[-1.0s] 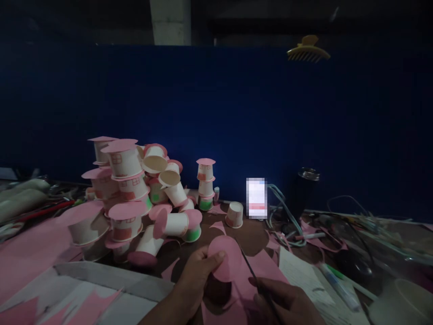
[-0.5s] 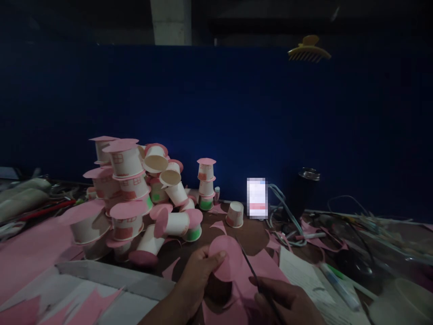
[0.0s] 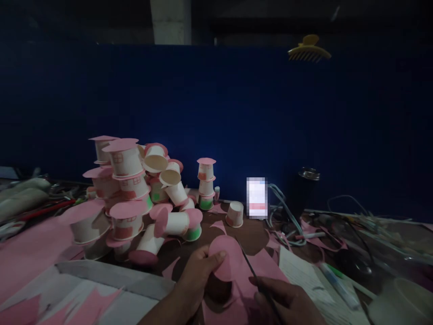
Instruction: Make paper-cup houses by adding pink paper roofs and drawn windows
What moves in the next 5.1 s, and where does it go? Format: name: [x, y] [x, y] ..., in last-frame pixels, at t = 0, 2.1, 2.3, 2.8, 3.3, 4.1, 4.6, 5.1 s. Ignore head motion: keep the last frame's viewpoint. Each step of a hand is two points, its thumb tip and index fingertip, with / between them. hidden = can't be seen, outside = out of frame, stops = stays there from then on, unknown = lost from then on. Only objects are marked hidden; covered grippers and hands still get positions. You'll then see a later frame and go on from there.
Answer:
pink paper circle: [225, 258] [207, 236] [200, 229] [213, 240] [214, 241] [206, 231] [216, 247] [220, 255]
black-handled scissors: [258, 283] [292, 267] [292, 267] [292, 267] [292, 263] [296, 251] [283, 239] [283, 239]
left hand: [226, 251]/[228, 254] [204, 240]/[202, 237] [200, 233]/[194, 228] [213, 243]/[204, 231] [214, 244]/[206, 232] [205, 237]/[198, 228] [213, 247]/[206, 234] [217, 251]/[212, 238]
right hand: [256, 290]/[249, 279] [331, 254]/[327, 241] [322, 256]/[319, 242] [319, 256]/[313, 247] [301, 272]/[297, 261] [301, 260]/[299, 248] [317, 261]/[309, 246] [288, 271]/[277, 265]

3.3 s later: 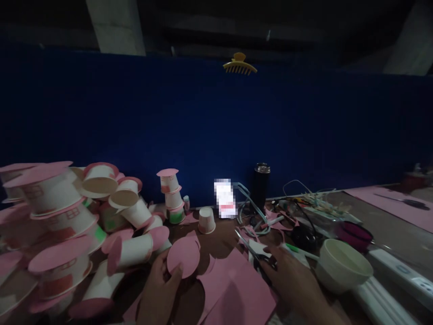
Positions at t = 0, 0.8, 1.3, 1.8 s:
pink paper circle: [183, 256] [172, 249] [186, 263] [191, 269]
black-handled scissors: [258, 254] [260, 241] [249, 233] [249, 233]
left hand: [182, 260]/[175, 249] [170, 256]/[164, 247] [182, 264]/[176, 251] [187, 266]/[183, 253]
right hand: [265, 259]/[263, 250] [263, 249]/[261, 238] [274, 245]/[268, 233] [253, 263]/[245, 260]

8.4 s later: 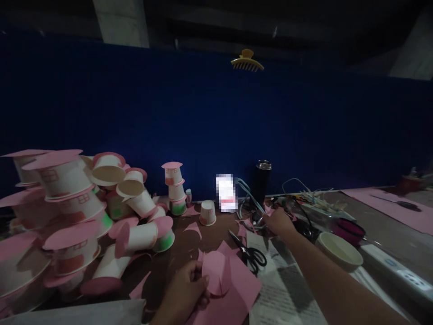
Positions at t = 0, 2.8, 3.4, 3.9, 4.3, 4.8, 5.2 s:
white glue stick with blue label: hidden [231, 273] [233, 271] [234, 272] [235, 272] [222, 284] [227, 275]
left hand: [212, 274]/[210, 275] [210, 298]/[215, 288] [210, 290]/[215, 283] [218, 308]/[216, 297] [213, 295]/[213, 299] [214, 294]/[216, 298] [212, 299]/[213, 304]
right hand: [263, 212]/[265, 207] [232, 256]/[228, 266] [235, 254]/[234, 270] unknown

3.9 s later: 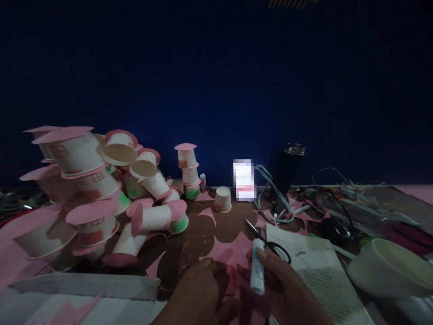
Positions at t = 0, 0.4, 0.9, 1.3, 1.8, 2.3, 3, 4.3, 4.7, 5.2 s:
white glue stick with blue label: [256, 272] [256, 272] [239, 280] [245, 270] [244, 274] [242, 274] [252, 293] [259, 292] [261, 289] [262, 300]
left hand: [233, 300]/[230, 287] [227, 286]/[227, 288] [229, 285]/[230, 288] [227, 290]/[227, 293] [230, 291]/[227, 293] [228, 291]/[225, 295] [225, 291]/[224, 295] [222, 289]/[221, 292] [222, 291]/[222, 293] [224, 297]/[223, 289]

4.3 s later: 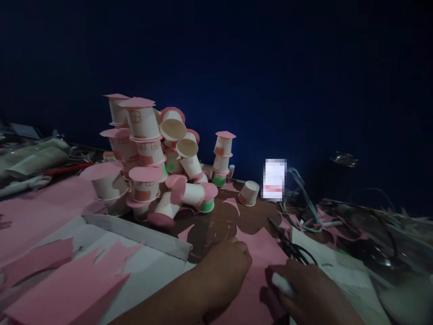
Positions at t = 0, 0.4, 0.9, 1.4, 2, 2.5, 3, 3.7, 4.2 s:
pink paper circle: hidden hidden hidden hidden [252, 260] [254, 248] [258, 252] [259, 268] [259, 261]
white glue stick with blue label: [283, 284] [295, 281] [298, 289] [297, 291] [304, 290] [304, 290] [304, 286] [302, 286] [298, 284]
left hand: [247, 270]/[246, 273] [248, 272]/[247, 273] [250, 277]/[248, 271] [242, 291]/[244, 283] [248, 255]/[247, 266] [243, 235]/[243, 247] [247, 247]/[246, 259] [262, 288]/[249, 277] [261, 264]/[256, 268]
right hand: [279, 283]/[274, 281] [274, 262]/[295, 305] [270, 259]/[298, 312] [272, 258]/[298, 311] [280, 255]/[261, 265] [283, 254]/[265, 254] [276, 251]/[272, 272] [273, 253]/[270, 274] [270, 254]/[269, 280]

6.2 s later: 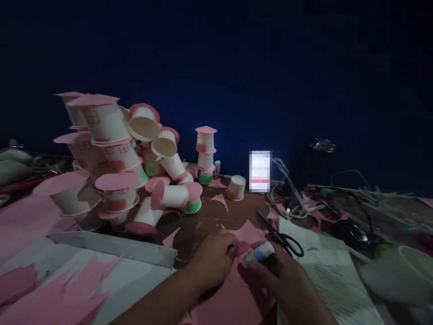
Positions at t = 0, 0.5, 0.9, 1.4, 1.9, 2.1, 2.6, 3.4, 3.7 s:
pink paper circle: [239, 253] [240, 252] [242, 258] [245, 257] [246, 256] [248, 257] [250, 257] [243, 261] [238, 257]
white glue stick with blue label: [258, 255] [256, 254] [261, 251] [265, 249] [280, 245] [286, 244] [283, 249] [279, 253] [261, 264]
left hand: [237, 247]/[239, 255] [238, 246]/[237, 258] [239, 254]/[244, 256] [258, 272]/[256, 249] [254, 284]/[250, 243] [256, 275]/[253, 244] [244, 250]/[244, 265] [239, 252]/[235, 268] [232, 248]/[232, 261]
right hand: [250, 259]/[253, 261] [251, 255]/[252, 253] [259, 248]/[258, 249] [260, 252]/[258, 238] unknown

